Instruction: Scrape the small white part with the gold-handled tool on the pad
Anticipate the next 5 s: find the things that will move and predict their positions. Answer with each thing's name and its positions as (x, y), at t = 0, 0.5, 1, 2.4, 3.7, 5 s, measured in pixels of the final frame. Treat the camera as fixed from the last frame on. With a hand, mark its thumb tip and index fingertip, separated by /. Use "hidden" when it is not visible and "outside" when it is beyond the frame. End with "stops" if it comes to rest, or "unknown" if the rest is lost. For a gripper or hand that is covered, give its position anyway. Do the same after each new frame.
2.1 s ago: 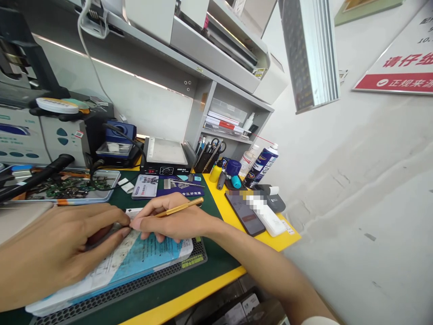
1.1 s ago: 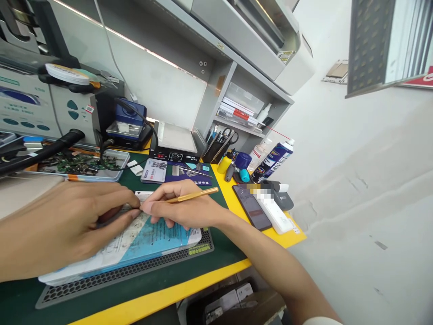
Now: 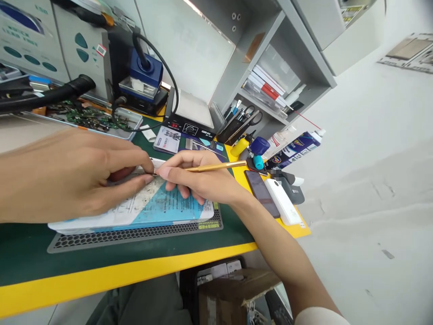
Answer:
right hand: (151, 179)/(160, 179) (145, 177)/(158, 177) (138, 176)/(160, 178) (136, 185)/(158, 181) (132, 185)/(158, 179) (149, 185)/(154, 183)

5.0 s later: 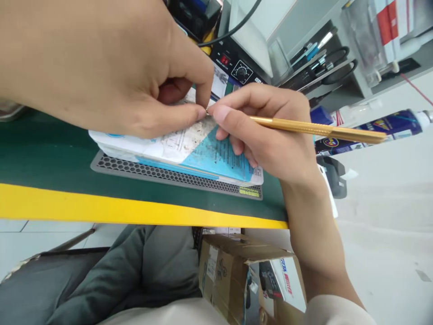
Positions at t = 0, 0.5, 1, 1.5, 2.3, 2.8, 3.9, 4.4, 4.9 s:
gold-handled craft knife: (291, 125) (283, 126) (281, 126) (282, 127) (277, 138) (279, 135) (276, 135) (276, 135) (280, 136)
right hand: (202, 125)/(209, 123) (196, 110)/(209, 122) (193, 115)/(211, 122) (192, 111)/(210, 124) (196, 121)/(205, 126) (188, 115)/(205, 125) stops

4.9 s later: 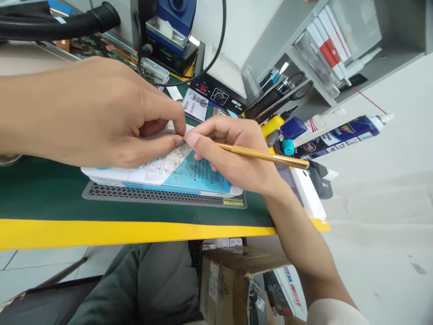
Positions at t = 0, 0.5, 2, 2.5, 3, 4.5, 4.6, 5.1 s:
gold-handled craft knife: (246, 152) (246, 153) (246, 153) (246, 152) (245, 152) (249, 138) (249, 138) (246, 141)
right hand: (168, 144)/(186, 149) (170, 141)/(185, 151) (171, 149)/(184, 149) (170, 148)/(184, 151) (171, 149)/(185, 150) (185, 133)/(192, 142) (186, 133)/(191, 142) (175, 140)/(192, 145)

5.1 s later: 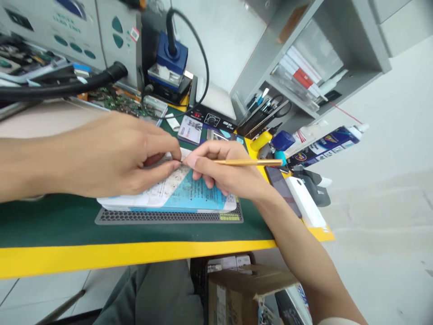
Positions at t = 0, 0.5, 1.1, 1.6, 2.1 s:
gold-handled craft knife: (233, 162) (228, 162) (233, 160) (223, 159) (221, 155)
left hand: (176, 162)/(162, 170) (174, 158)/(172, 169) (174, 157)/(169, 173) unknown
right hand: (173, 167)/(188, 169) (182, 166)/(187, 170) (189, 164)/(193, 165) (164, 161)/(191, 165) (174, 174)/(184, 163)

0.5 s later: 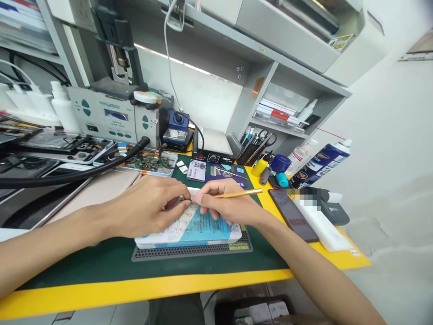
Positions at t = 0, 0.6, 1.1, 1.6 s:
right hand: (192, 204)/(196, 206) (197, 201)/(200, 201) (179, 203)/(198, 202) (186, 212)/(193, 201)

